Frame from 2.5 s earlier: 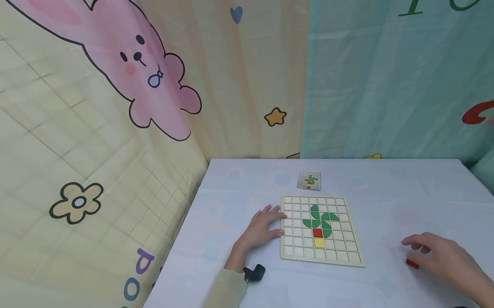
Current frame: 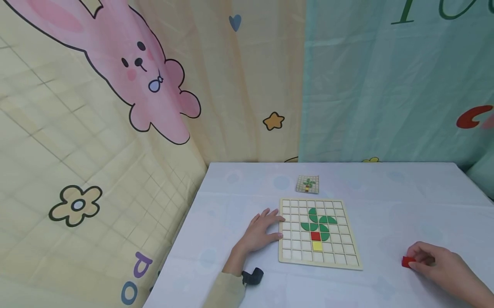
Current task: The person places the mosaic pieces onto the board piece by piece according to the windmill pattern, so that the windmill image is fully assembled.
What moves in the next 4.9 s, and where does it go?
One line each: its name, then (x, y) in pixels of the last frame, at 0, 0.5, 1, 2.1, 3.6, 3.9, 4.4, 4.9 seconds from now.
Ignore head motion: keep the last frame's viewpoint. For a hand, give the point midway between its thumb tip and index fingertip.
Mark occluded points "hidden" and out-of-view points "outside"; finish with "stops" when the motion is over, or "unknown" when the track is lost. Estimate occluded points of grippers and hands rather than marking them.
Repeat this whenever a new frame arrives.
red square mosaic tile: (408, 262) (406, 260) (397, 255) (368, 246) (331, 246) (327, 247) (320, 252) (318, 257)
right hand: (407, 264) (405, 261) (397, 256) (369, 248) (328, 246) (324, 248) (319, 254) (317, 258)

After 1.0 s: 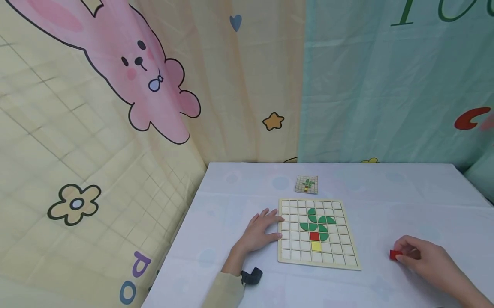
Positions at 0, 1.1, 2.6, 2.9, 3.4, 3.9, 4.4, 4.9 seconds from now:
red square mosaic tile: (395, 255) (367, 246) (330, 246) (326, 247) (319, 252) (317, 257) stops
right hand: (395, 256) (367, 248) (327, 246) (323, 248) (317, 255) (316, 258) (316, 259) (319, 253)

